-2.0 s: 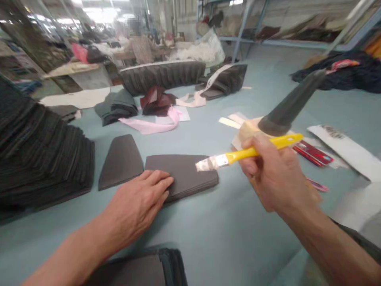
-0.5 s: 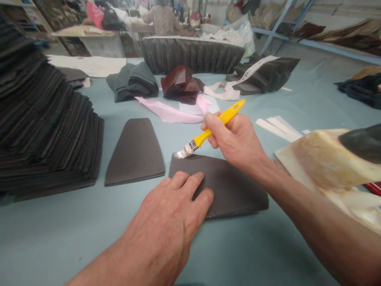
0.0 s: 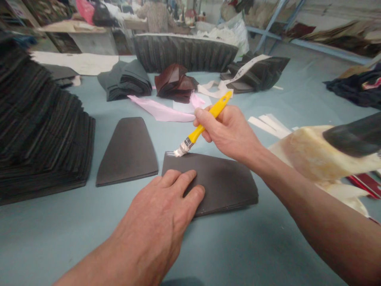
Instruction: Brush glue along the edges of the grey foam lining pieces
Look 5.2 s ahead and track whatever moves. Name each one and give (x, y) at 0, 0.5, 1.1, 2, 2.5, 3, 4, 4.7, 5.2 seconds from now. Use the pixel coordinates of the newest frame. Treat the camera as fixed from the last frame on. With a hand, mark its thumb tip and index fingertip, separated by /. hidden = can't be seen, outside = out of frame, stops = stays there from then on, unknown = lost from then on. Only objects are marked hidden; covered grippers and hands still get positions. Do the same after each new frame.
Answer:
yellow-handled glue brush: (202, 126) (198, 118) (220, 120) (272, 135) (326, 137) (250, 210) (237, 218) (336, 197) (317, 168)
left hand: (176, 208)/(198, 195) (172, 207)/(196, 194) (176, 200)/(197, 191) (175, 198)/(191, 189) (185, 199)/(196, 189) (180, 179)/(194, 175) (180, 185)/(196, 186) (181, 186)/(190, 180) (177, 185)/(190, 179)
right hand: (190, 108)/(195, 131) (173, 118)/(195, 125) (195, 129)/(222, 129) (249, 132)/(260, 147) (295, 132)/(311, 153) (230, 190)/(230, 210) (185, 235)/(220, 223) (292, 215)/(288, 207) (275, 174)/(299, 185)

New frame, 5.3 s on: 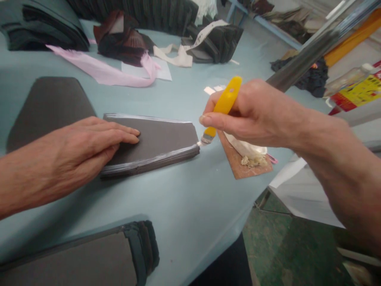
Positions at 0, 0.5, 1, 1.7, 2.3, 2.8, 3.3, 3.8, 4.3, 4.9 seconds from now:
yellow-handled glue brush: (220, 112) (191, 116) (144, 132) (261, 135) (279, 173) (304, 195) hidden hidden hidden hidden
grey foam lining piece: (150, 141) (150, 141) (150, 141) (151, 140) (153, 135) (101, 171) hidden hidden hidden outside
left hand: (115, 146)/(136, 142) (111, 144)/(138, 143) (109, 143)/(141, 142) (139, 171)/(139, 145) (117, 155)/(129, 142) unknown
right hand: (194, 124)/(215, 131) (159, 127)/(197, 139) (106, 138)/(144, 156) (239, 126)/(236, 150) (262, 158)/(253, 170) (247, 209)/(256, 214) unknown

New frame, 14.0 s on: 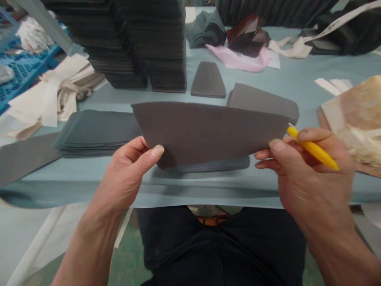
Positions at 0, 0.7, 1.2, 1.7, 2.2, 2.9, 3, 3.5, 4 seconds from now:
yellow-handled glue brush: (311, 146) (288, 142) (277, 146) (277, 149) (272, 149) stops
grey foam lining piece: (208, 133) (201, 125) (202, 142) stops
left hand: (165, 147)/(163, 142) (160, 135)/(147, 132) (168, 146)/(165, 140) (171, 148)/(170, 142) (172, 146)/(171, 140) (169, 144)/(168, 136) (168, 143)/(168, 136) (173, 145)/(167, 136) (170, 145)/(169, 138)
right hand: (265, 144)/(294, 139) (255, 141)/(278, 133) (248, 145)/(265, 143) (248, 150)/(265, 150) (245, 152)/(260, 152) (247, 151)/(262, 152) (246, 149)/(262, 151) (247, 151)/(262, 153) (243, 150)/(260, 153)

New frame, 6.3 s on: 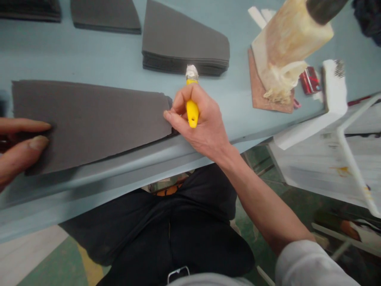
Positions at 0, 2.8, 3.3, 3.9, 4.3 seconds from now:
yellow-handled glue brush: (192, 96) (189, 91) (179, 84) (183, 90) (182, 92)
grey foam lining piece: (92, 124) (102, 123) (102, 125) stops
right hand: (163, 115)/(176, 112) (172, 128)/(172, 119) (171, 127)/(162, 126) (170, 132)/(169, 131) (170, 133)/(170, 133)

